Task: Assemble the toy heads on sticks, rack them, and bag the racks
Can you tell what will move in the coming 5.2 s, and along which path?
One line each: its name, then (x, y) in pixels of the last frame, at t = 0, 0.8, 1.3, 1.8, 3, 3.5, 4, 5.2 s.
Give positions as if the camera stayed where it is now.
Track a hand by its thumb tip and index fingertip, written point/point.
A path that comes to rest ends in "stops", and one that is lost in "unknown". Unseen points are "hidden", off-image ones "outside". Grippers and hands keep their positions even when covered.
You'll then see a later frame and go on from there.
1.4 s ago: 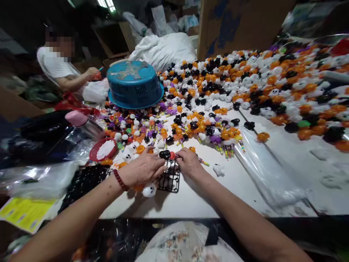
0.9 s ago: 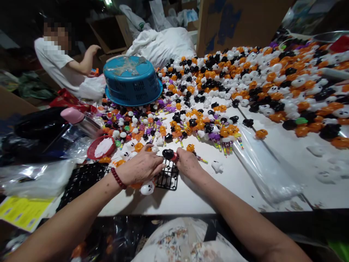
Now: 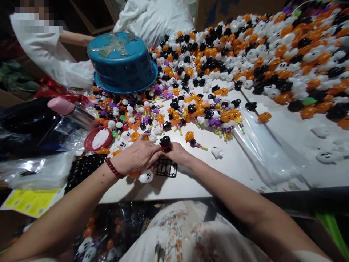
black grid rack holding toys: (154, 163) (153, 166) (153, 167) (153, 167) (138, 164) stops
orange pumpkin toy stick with black collar: (192, 140) (192, 140) (192, 140) (192, 140) (197, 143) (200, 158) (192, 168) hidden
left hand: (162, 154)/(158, 156) (158, 153)/(156, 154) (155, 156)/(160, 153) (160, 153)/(163, 150) (193, 141)/(189, 132) (192, 156)/(194, 155) (187, 166)/(189, 167) unknown

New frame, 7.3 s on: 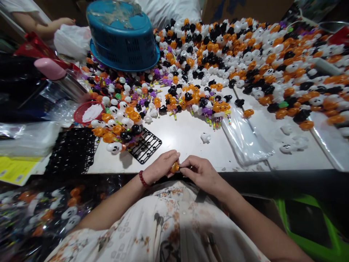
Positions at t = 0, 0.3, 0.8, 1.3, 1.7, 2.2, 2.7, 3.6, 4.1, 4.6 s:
orange pumpkin toy stick with black collar: (177, 167) (178, 168) (176, 170) (175, 150) (168, 152) (166, 152) (154, 132) (138, 119) (135, 116) hidden
left hand: (181, 154)/(179, 164) (182, 154)/(179, 163) (182, 157)/(177, 165) (172, 144)/(174, 147) (162, 149)/(162, 144) (158, 154)/(157, 145) (124, 135)/(128, 123) (131, 134)/(140, 126) (132, 132)/(140, 125) (133, 131)/(140, 124)
right hand: (182, 170)/(181, 171) (182, 171)/(182, 168) (180, 172)/(183, 171) (182, 156)/(179, 147) (177, 158)/(174, 160) (175, 159)/(172, 162) (161, 143)/(160, 144) (140, 121)/(139, 123) (137, 119)/(135, 119) (171, 115)/(174, 115)

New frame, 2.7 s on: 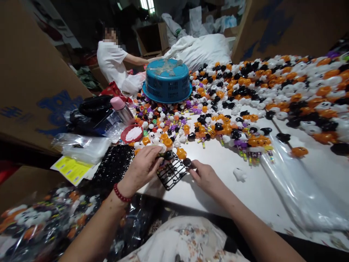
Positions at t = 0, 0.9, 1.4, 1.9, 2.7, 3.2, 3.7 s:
orange pumpkin toy stick with black collar: (184, 158) (173, 144) (170, 142) hidden hidden hidden hidden
orange pumpkin toy stick: hidden hidden hidden (201, 138) (179, 148) (177, 150) (175, 153)
left hand: (162, 160)/(166, 149) (166, 158)/(175, 151) (167, 156)/(174, 150) (168, 156)/(174, 150) (168, 156)/(176, 148) (171, 155)/(179, 142) (175, 157)/(182, 145)
right hand: (191, 170)/(190, 171) (174, 146)/(173, 148) (172, 144)/(170, 144) (201, 142)/(204, 142) (177, 157)/(175, 154) (178, 156)/(174, 154) (177, 158)/(173, 156)

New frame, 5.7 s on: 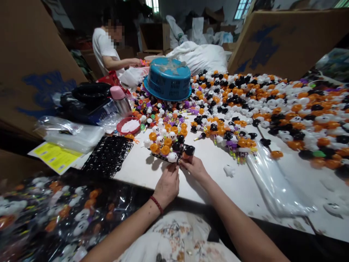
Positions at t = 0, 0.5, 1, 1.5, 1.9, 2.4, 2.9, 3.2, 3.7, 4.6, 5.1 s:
black grid rack holding toys: (172, 151) (173, 153) (174, 151) (172, 150) (172, 151) (171, 155) (171, 154) (169, 153) (173, 154) (182, 149) (182, 149)
black-headed toy stick: (189, 152) (192, 153) (185, 156) (181, 159) (180, 159) (180, 159) (180, 159) (180, 159) (180, 159) hidden hidden
orange pumpkin toy stick: hidden hidden hidden hidden (201, 136) (193, 151) (185, 150) (182, 152) (183, 152) hidden hidden
left hand: (178, 177)/(181, 167) (177, 177)/(182, 167) (178, 177)/(183, 168) (176, 176)/(183, 168) (176, 176)/(181, 167) (178, 176)/(181, 165) (179, 176)/(183, 166) (179, 176)/(183, 166) (178, 177)/(182, 166) (190, 157)/(196, 146) (189, 157)/(194, 145)
right hand: (180, 163)/(181, 162) (183, 161)/(185, 161) (183, 163)/(181, 163) (182, 165)/(178, 164) (196, 137)/(197, 137) (184, 158)/(185, 157) (184, 158)/(181, 157) (182, 159)/(178, 156) (203, 148)/(202, 149) (193, 153)/(191, 153) (189, 153)/(185, 152)

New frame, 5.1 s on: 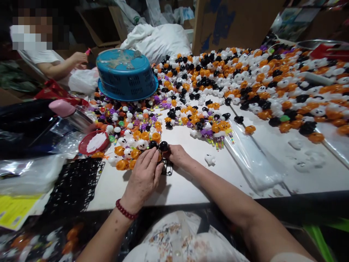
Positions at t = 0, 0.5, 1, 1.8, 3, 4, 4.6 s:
orange pumpkin toy stick: hidden hidden (215, 132) (164, 138) stops
orange pumpkin toy stick with white collar: hidden hidden hidden hidden (186, 151) (167, 171) hidden
left hand: (161, 165)/(163, 150) (166, 159)/(166, 141) (168, 157)/(169, 144) (165, 157)/(167, 143) (161, 170)/(169, 152) (169, 175)/(174, 156) (170, 174)/(175, 161)
right hand: (167, 154)/(162, 155) (174, 151)/(174, 148) (208, 141)/(207, 140) (166, 147)/(163, 146) (181, 160)/(183, 158) (174, 170)/(171, 165) (199, 138)/(197, 141)

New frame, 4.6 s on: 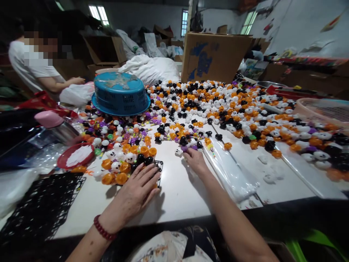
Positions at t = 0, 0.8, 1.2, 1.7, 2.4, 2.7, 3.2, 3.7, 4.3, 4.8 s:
black-headed toy stick with purple collar: (184, 145) (161, 168) (160, 175) hidden hidden hidden hidden hidden hidden hidden
white ghost toy stick: (179, 152) (179, 152) (179, 152) (182, 152) (168, 159) (163, 161) (166, 155) hidden hidden hidden
white-headed toy stick with purple collar: hidden hidden hidden hidden hidden hidden (198, 142) (198, 142) (192, 143) (174, 152)
left hand: (156, 188)/(162, 175) (155, 187)/(162, 169) (157, 183)/(163, 166) (158, 184)/(161, 167) (158, 183)/(163, 167) (158, 183)/(164, 166) (158, 181)/(165, 164) (163, 181)/(167, 161) (164, 180)/(165, 161) (163, 182)/(165, 162)
right hand: (185, 153)/(184, 156) (159, 177)/(156, 177) (159, 179)/(156, 176) (180, 162)/(178, 158) (159, 167)/(158, 165) (160, 169)/(157, 166) (161, 168)/(157, 167) (157, 173)/(156, 173) (194, 149)/(194, 150) (165, 162)/(165, 161)

